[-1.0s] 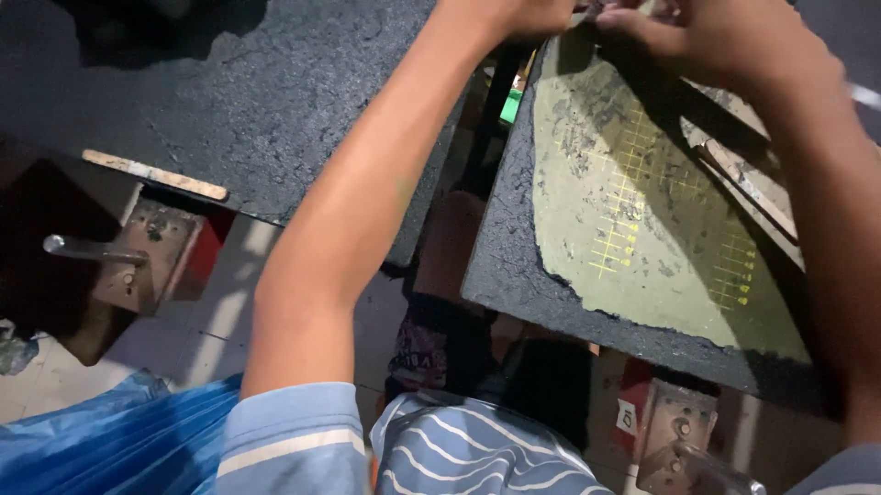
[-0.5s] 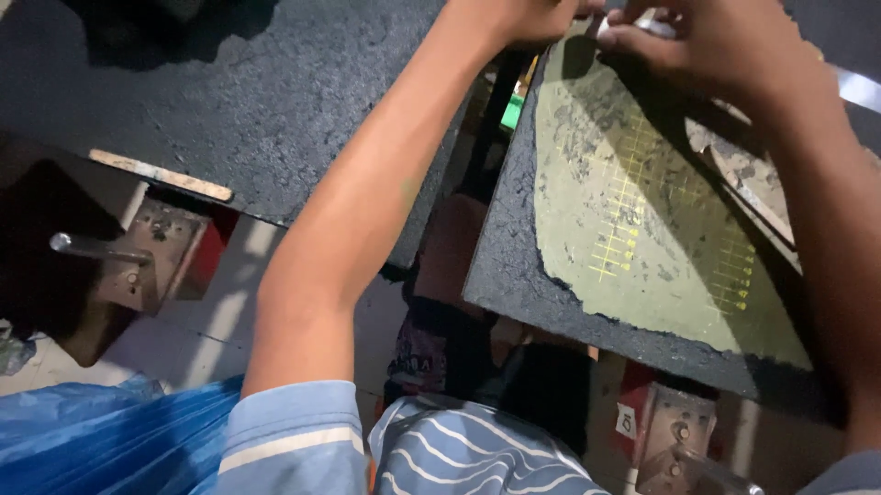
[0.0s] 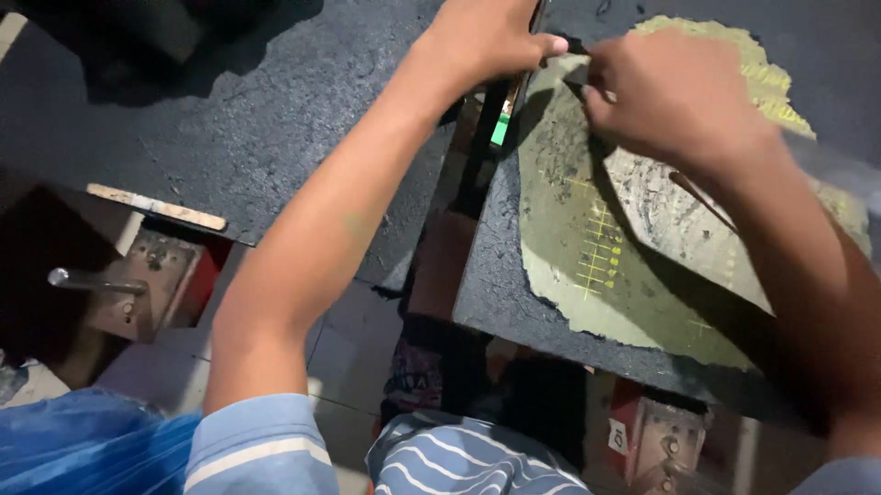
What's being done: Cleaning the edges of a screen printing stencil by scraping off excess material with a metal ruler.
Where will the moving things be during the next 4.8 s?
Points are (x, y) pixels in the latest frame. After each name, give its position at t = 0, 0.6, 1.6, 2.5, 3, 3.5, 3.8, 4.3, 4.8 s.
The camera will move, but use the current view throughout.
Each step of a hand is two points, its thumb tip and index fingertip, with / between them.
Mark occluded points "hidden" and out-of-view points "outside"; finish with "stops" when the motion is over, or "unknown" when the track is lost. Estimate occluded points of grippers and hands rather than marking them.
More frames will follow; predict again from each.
long metal ruler: (805, 151) (826, 143) (756, 188) (806, 167) (742, 119) (683, 75) (844, 209) (764, 197) (746, 193)
right hand: (598, 84)/(609, 109) (593, 85)/(601, 90) (563, 83)/(581, 92) (577, 102)/(585, 106) outside/(765, 23) (644, 88)/(658, 50) (607, 112)/(610, 80) (564, 87)/(567, 95) (549, 94)/(564, 97)

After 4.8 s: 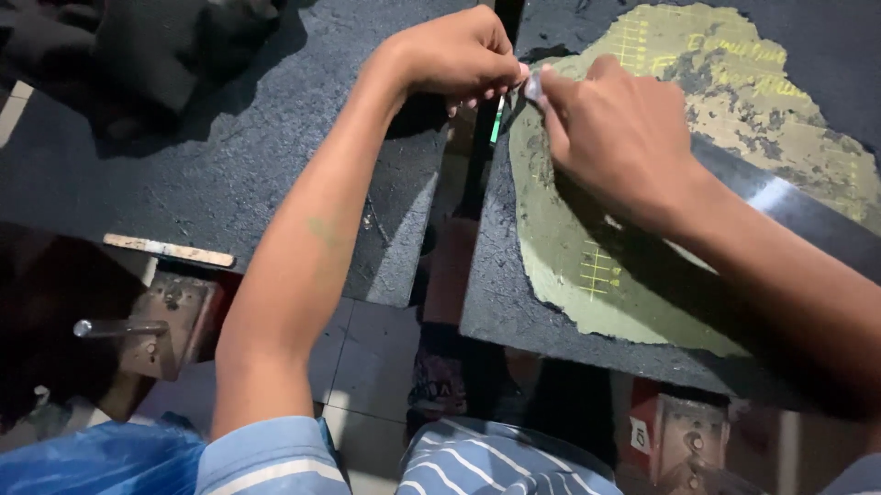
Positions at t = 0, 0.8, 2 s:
long metal ruler: (743, 179) (738, 196) (749, 26)
left hand: (517, 75)/(487, 98) (506, 74)/(486, 98) (544, 59)/(490, 56)
right hand: (533, 100)/(549, 100) (529, 118)/(538, 94) (564, 109)/(558, 79)

